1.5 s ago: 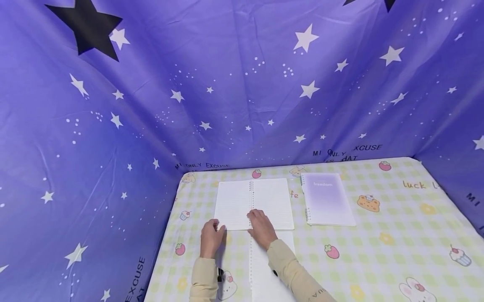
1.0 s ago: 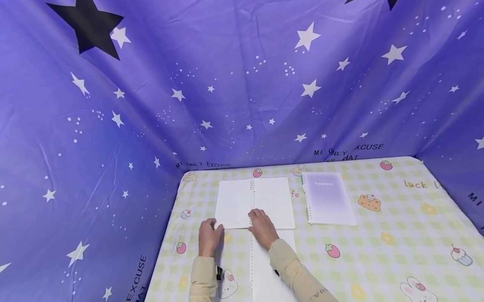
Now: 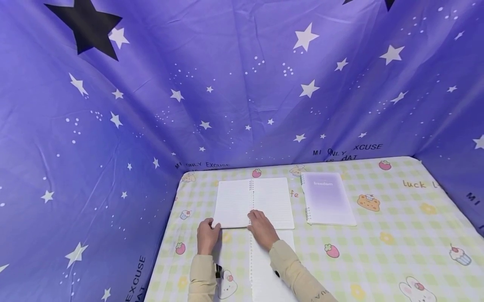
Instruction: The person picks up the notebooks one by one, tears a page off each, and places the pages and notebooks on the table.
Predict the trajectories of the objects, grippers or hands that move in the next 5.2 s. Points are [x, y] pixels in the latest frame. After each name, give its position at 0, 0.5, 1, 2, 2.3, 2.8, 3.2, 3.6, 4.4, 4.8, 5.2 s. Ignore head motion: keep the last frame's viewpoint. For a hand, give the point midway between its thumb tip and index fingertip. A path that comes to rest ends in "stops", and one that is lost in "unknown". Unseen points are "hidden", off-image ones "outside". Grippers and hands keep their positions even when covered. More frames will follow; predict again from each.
left hand: [221, 222] [218, 220] [218, 219] [220, 215] [221, 214] [223, 212] [225, 211] [227, 210] [233, 207] [237, 207] [241, 206]
right hand: [254, 222] [254, 222] [254, 223] [248, 222] [247, 222] [246, 221] [246, 220] [245, 219] [244, 215] stops

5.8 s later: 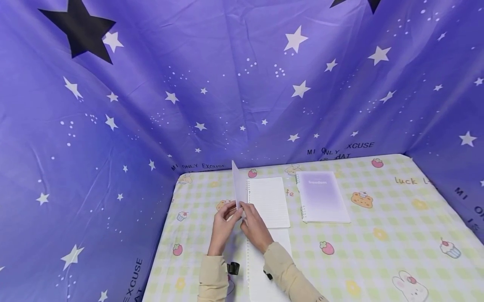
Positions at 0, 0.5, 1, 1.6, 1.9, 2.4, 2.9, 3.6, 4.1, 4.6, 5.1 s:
left hand: [245, 206] [251, 207] [253, 208] [255, 213] [257, 214] [261, 216] [263, 216] [267, 219] [269, 220] [270, 222] [271, 224]
right hand: [247, 212] [251, 210] [254, 209] [258, 205] [261, 204] [267, 204] [270, 205] [278, 207] [285, 209] [290, 212] [293, 215]

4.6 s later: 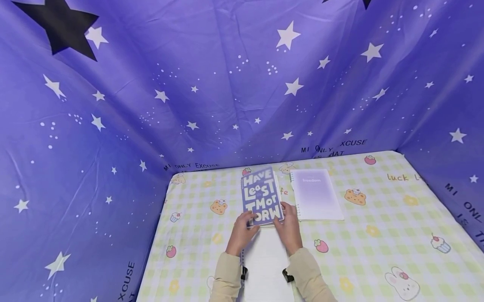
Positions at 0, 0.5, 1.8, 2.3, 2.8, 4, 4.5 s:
left hand: [264, 222] [265, 224] [264, 223] [267, 219] [277, 217] [311, 216] [317, 216]
right hand: [284, 211] [287, 214] [289, 218] [288, 213] [299, 208] [340, 206] [345, 212]

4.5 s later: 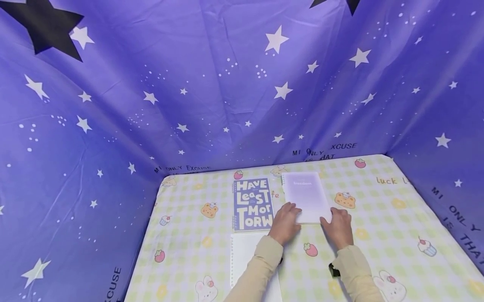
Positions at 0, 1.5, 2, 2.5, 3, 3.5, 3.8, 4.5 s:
lavender gradient spiral notebook: [306, 197] [307, 197] [307, 196] [305, 195] [302, 193] [300, 193] stops
left hand: [307, 219] [308, 216] [307, 213] [306, 215] [305, 213] [307, 208] [306, 206] [297, 203]
right hand: [335, 215] [335, 214] [335, 210] [334, 206] [327, 200] [318, 198] [312, 197] [298, 197]

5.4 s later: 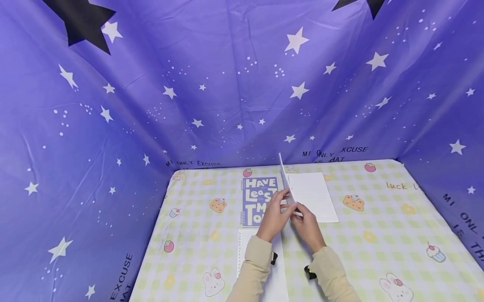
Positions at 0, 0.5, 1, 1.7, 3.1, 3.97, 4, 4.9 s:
lavender gradient spiral notebook: [302, 195] [298, 195] [294, 195] [290, 196] stops
left hand: [299, 196] [289, 197] [281, 199] [267, 206] [263, 211] [302, 211] [303, 212] [309, 217]
right hand: [298, 210] [292, 212] [289, 214] [286, 217] [290, 217] [311, 196] [312, 196] [324, 200]

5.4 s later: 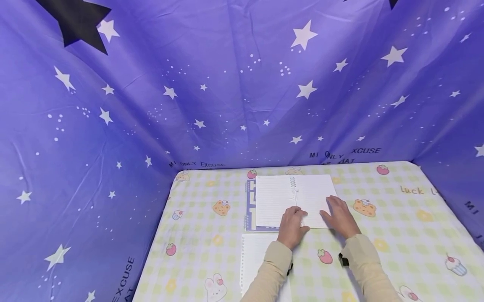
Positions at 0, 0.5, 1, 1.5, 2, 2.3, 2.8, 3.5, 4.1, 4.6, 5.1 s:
white notebook page: [315, 200] [313, 197] [312, 196] [313, 198] [314, 200] [314, 198] [313, 198] [306, 196] [303, 195] [306, 197] [301, 197]
right hand: [331, 205] [329, 199] [336, 199] [345, 201] [346, 192] [338, 193] [336, 200] [328, 208] [324, 211] [322, 189] [314, 193]

